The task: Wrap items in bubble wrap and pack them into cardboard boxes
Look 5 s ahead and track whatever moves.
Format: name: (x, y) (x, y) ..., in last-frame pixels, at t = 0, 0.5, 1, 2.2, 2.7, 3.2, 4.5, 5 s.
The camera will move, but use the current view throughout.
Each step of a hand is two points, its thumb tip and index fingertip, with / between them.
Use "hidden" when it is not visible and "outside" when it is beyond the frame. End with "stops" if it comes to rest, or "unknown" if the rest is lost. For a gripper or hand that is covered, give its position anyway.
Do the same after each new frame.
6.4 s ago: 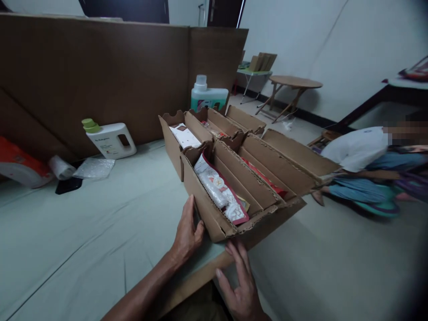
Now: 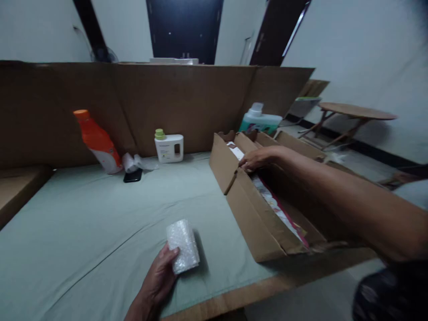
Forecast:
folded bubble wrap piece: (183, 245) (183, 248) (183, 247) (150, 158) (144, 160) stops
bubble wrap sheet: hidden hidden hidden hidden hidden hidden (167, 233) (149, 235)
left hand: (180, 246)/(183, 234) (180, 249)/(183, 240) (181, 250)/(183, 236) (160, 160)/(152, 152) unknown
right hand: (241, 167)/(243, 171) (235, 169)/(238, 170) (229, 164)/(232, 161) unknown

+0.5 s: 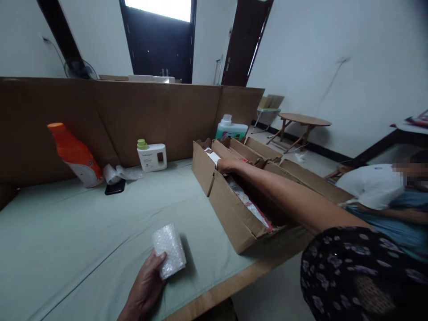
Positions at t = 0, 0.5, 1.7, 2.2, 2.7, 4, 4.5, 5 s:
folded bubble wrap piece: (169, 251) (169, 250) (132, 167) (125, 169) stops
bubble wrap sheet: hidden hidden hidden hidden hidden (152, 238) (134, 242) (101, 166)
left hand: (166, 251)/(170, 243) (167, 252)/(170, 240) (143, 168)/(134, 161) unknown
right hand: (213, 171)/(215, 172) (207, 167)/(209, 164) unknown

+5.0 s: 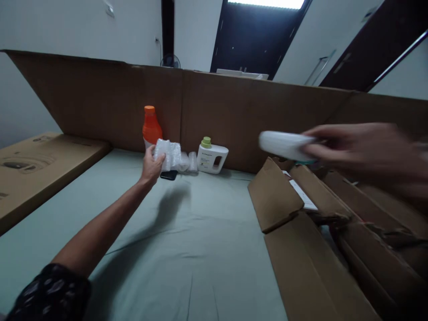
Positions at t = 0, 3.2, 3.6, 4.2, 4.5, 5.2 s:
bubble wrap sheet: (167, 155) (140, 249) (143, 238) (130, 241) (165, 174) (187, 169)
bubble wrap strip: (286, 145) hidden (251, 164) (181, 185) (187, 204) (185, 207)
left hand: (164, 154)/(156, 146) (141, 236)/(132, 222) (136, 229)/(126, 212) (117, 232)/(120, 221) (155, 165)/(156, 151) (191, 164)/(189, 155)

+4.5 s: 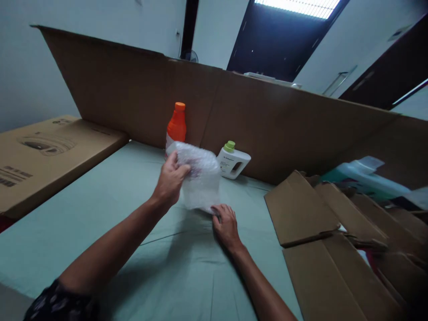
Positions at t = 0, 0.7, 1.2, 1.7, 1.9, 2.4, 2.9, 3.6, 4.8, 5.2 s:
open cardboard box with red and white pouch: (334, 281) (334, 281) (334, 281) (334, 281) (354, 312) (315, 315) (233, 256) (208, 184) stops
bubble wrap strip: (206, 207) (205, 210) (202, 205) (202, 282) (196, 289) (193, 303) (193, 303) (193, 303) (182, 299) (198, 320)
left hand: (193, 166)/(192, 151) (210, 165)/(208, 157) (209, 203)/(208, 184) (162, 285)/(182, 273) (177, 317)/(198, 293) outside/(179, 278) (183, 280)/(177, 240) (187, 196)/(185, 185) (173, 302)/(171, 272) (179, 268)/(188, 253)
right hand: (217, 215)/(209, 206) (216, 223)/(208, 216) (213, 219)/(207, 216) (229, 312)/(229, 284) outside outside outside/(280, 305) (224, 206)/(225, 197) (201, 275)/(208, 251) (206, 249)/(205, 248)

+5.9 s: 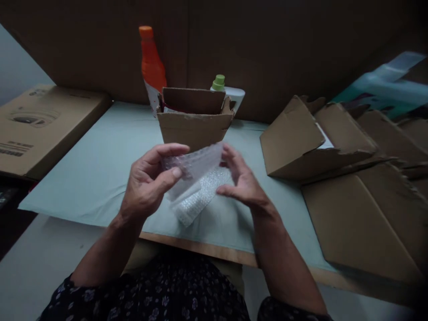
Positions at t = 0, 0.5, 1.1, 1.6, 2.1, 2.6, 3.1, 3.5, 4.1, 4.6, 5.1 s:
bubble wrap strip: (204, 196) (205, 187) (206, 206) (204, 201) (204, 202) (199, 199) (195, 200) (197, 212) (227, 82) (193, 130) (202, 120)
bubble wrap strip: (193, 174) (269, 187) (270, 193) stops
left hand: (183, 169)/(184, 151) (164, 217)/(182, 201) (184, 223)/(189, 221) (183, 239)/(189, 218) (191, 227)/(196, 212) (192, 214)/(194, 198) (186, 203)/(183, 187) (195, 218)/(190, 193) (182, 122)/(186, 125) (182, 126)/(187, 126) (171, 136)/(158, 117)
right hand: (208, 187)/(213, 148) (268, 179)/(269, 180) (206, 217)/(199, 201) (202, 235)/(193, 229) (204, 233)/(198, 225) (205, 219)/(199, 210) (203, 212)/(197, 203) (203, 222)/(201, 201) (228, 89)/(228, 88) (197, 133)/(202, 133) (231, 125)/(236, 121)

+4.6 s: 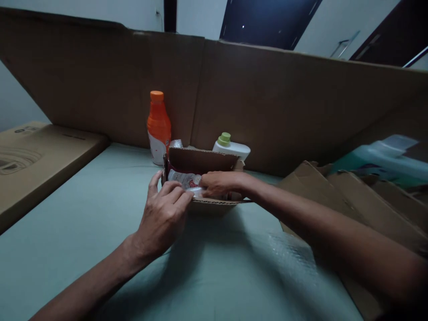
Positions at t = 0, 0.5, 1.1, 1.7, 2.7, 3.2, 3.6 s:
open cardboard box with red and white pouch: (203, 185) (203, 187) (185, 234) (160, 235) hidden (42, 131) hidden
bubble wrap strip: (197, 191) (209, 183) (190, 237) (167, 235) hidden hidden hidden
left hand: (187, 198)/(193, 195) (170, 203)/(157, 174) (150, 279)/(138, 236) (119, 298)/(98, 231) unknown
right hand: (201, 195)/(207, 195) (246, 197)/(249, 188) (223, 262)/(224, 236) (196, 262)/(198, 231) (121, 213)/(114, 200) (119, 212)/(111, 203) (138, 284)/(138, 274)

